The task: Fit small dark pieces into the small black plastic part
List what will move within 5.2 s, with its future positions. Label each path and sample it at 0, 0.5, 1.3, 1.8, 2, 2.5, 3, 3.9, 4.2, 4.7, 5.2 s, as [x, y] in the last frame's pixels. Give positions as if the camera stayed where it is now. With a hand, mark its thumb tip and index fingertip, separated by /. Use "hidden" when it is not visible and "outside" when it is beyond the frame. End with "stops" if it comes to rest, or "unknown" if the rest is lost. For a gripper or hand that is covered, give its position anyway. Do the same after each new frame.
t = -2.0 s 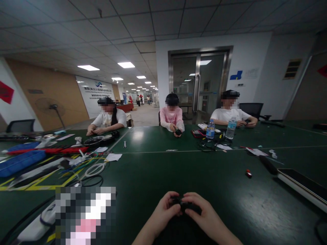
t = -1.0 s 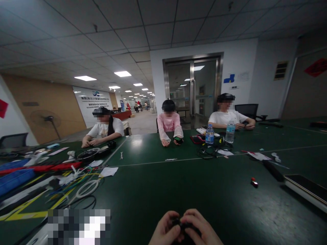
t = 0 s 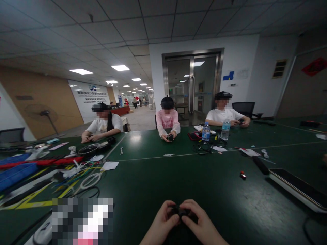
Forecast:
small dark piece: [181, 212] [180, 207] [181, 214] [181, 215] [181, 214] [181, 216] [185, 210] [197, 194] [199, 192] [188, 205] [181, 212]
left hand: [179, 215]/[177, 207] [177, 216]/[176, 205] [176, 224]/[178, 209] [176, 222]/[177, 207] [176, 222]/[177, 209] [178, 226]/[178, 208] [178, 227]/[178, 211] [176, 220]/[175, 200] [178, 224]/[177, 204] [180, 226]/[179, 207] [180, 226]/[179, 207]
right hand: [183, 216]/[178, 209] [184, 213]/[180, 203] [184, 220]/[180, 213] [183, 220]/[180, 214] [183, 221]/[180, 213] [183, 221]/[180, 216] [186, 212]/[183, 206] [199, 194]/[197, 188] [202, 194]/[199, 189] [190, 209]/[187, 200] [187, 221]/[182, 214]

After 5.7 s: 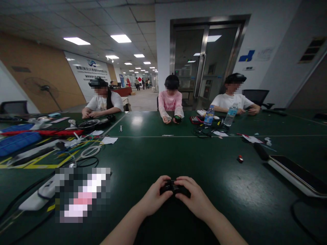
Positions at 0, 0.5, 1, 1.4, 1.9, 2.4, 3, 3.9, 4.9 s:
left hand: [172, 194]/[172, 180] [172, 192]/[172, 181] [172, 194]/[171, 181] [172, 194]/[173, 180] [172, 195]/[173, 182] [172, 191]/[171, 183] [172, 191]/[175, 189] [172, 193]/[174, 185] [172, 194]/[172, 181]

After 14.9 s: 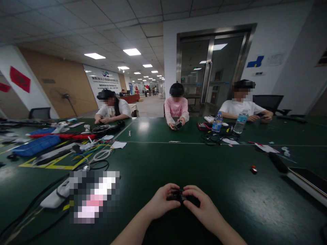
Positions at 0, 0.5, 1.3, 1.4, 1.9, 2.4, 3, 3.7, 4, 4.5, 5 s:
small dark piece: [182, 195] [189, 189] [209, 176] [210, 176] [210, 176] [204, 179] [187, 190] [182, 194] stops
right hand: [185, 201]/[182, 196] [189, 191]/[186, 186] [212, 177]/[209, 174] [213, 177]/[209, 174] [213, 177]/[210, 174] [208, 179]/[205, 175] [189, 193]/[186, 185] [186, 201]/[180, 195] [186, 202]/[180, 194] [187, 203]/[180, 190] [187, 202]/[180, 194]

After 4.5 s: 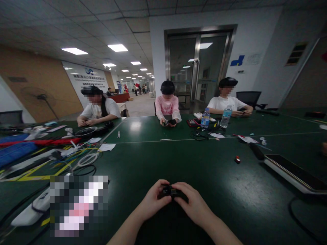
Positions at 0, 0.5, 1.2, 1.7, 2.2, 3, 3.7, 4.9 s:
left hand: [172, 199]/[170, 186] [172, 199]/[170, 186] [172, 199]/[171, 187] [172, 199]/[170, 187] [172, 199]/[170, 187] [172, 199]/[170, 187] [170, 198]/[171, 186] [169, 192]/[170, 183]
right hand: [178, 198]/[170, 187] [178, 198]/[171, 191] [177, 197]/[171, 194] [177, 197]/[171, 193] [178, 197]/[171, 193] [177, 197]/[171, 193] [178, 196]/[172, 193] [177, 195]/[174, 188]

